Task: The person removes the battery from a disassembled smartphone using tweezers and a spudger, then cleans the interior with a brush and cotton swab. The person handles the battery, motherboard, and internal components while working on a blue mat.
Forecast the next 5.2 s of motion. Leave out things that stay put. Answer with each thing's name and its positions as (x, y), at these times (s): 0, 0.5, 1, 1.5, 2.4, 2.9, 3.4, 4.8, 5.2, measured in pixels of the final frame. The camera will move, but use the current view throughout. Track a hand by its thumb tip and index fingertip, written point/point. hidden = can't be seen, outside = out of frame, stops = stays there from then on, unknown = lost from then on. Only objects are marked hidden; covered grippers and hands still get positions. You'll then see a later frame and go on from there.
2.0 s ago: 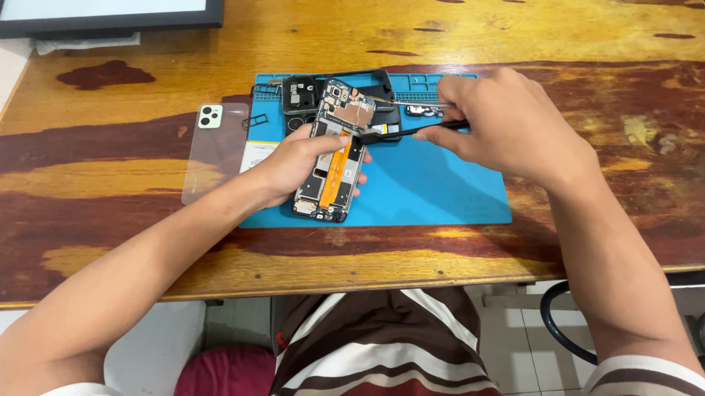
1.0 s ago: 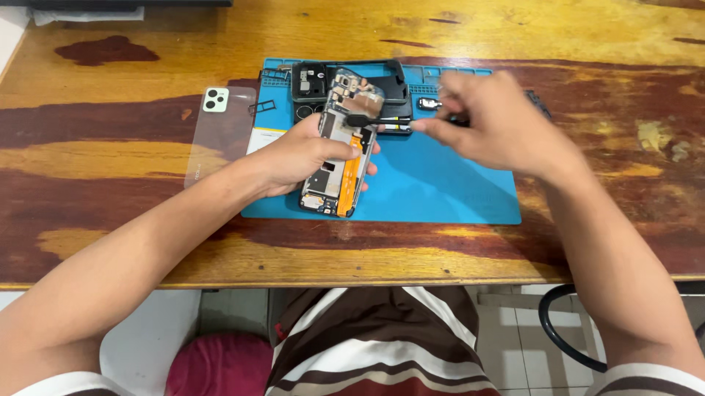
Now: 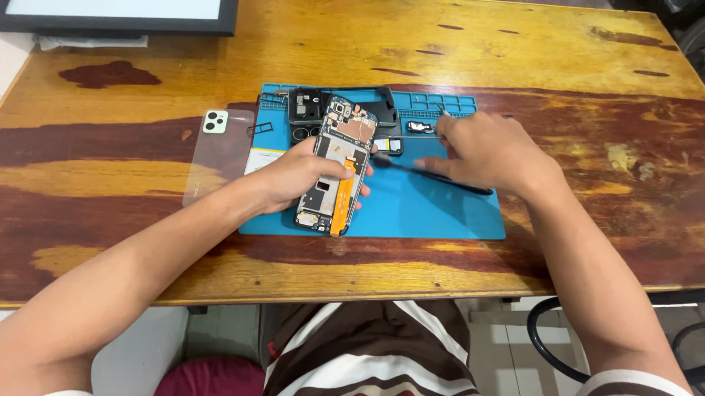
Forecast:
black cleaning brush: (433, 176) (379, 178) (379, 178) (379, 178) (379, 178) (379, 178) (379, 178) (419, 152) (413, 157)
metal spudger: (438, 136) (453, 101) (427, 170) (416, 179) (414, 178) (413, 187) (436, 137) (465, 150) (445, 168)
right hand: (420, 166)/(454, 148) (408, 109)/(403, 122) (390, 171)/(380, 158) (383, 177)/(378, 165) (384, 175)/(384, 155) (379, 182)/(375, 167) (388, 134)/(390, 148) (420, 163)/(431, 153) (418, 168)/(417, 160)

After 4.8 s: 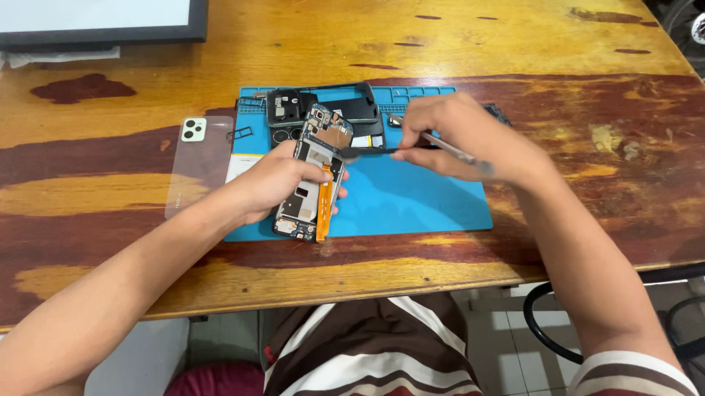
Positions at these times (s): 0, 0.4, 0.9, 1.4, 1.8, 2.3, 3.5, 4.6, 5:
opened smartphone chassis with circuit board: (314, 173) (313, 174) (315, 174) (314, 176) (318, 177) (317, 176) (294, 155) (320, 170) (322, 180)
black cleaning brush: (397, 152) (391, 157) (385, 168) (384, 184) (366, 157) (363, 145) (379, 141) (428, 156) (428, 156)
metal spudger: (445, 146) (427, 166) (428, 177) (430, 183) (419, 153) (403, 161) (405, 156) (359, 202) (365, 202)
left hand: (326, 175)/(345, 165) (323, 174)/(342, 157) (324, 176)/(341, 163) (324, 177)/(345, 167) (333, 183)/(352, 166) (333, 185)/(356, 158) (317, 134)/(321, 144) (285, 111)/(348, 130) (289, 122)/(361, 151)
right hand: (402, 162)/(412, 151) (400, 167)/(398, 159) (392, 178)/(391, 169) (391, 194)/(397, 187) (385, 167)/(382, 159) (381, 156)/(384, 148) (389, 156)/(389, 149) (335, 184)/(318, 164) (342, 193)/(322, 166)

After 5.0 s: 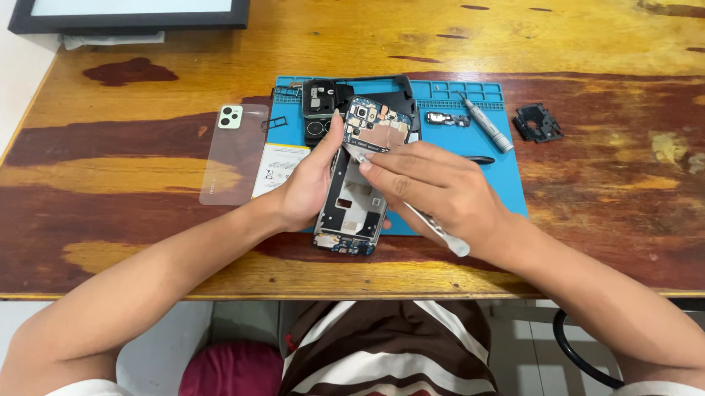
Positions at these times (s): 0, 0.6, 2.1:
metal spudger: (407, 204) (440, 174) (419, 167)
left hand: (332, 115)/(402, 148) (334, 115)/(402, 169) (333, 118)/(394, 163)
right hand: (382, 192)/(365, 165) (398, 176)/(380, 160) (386, 169)/(364, 150)

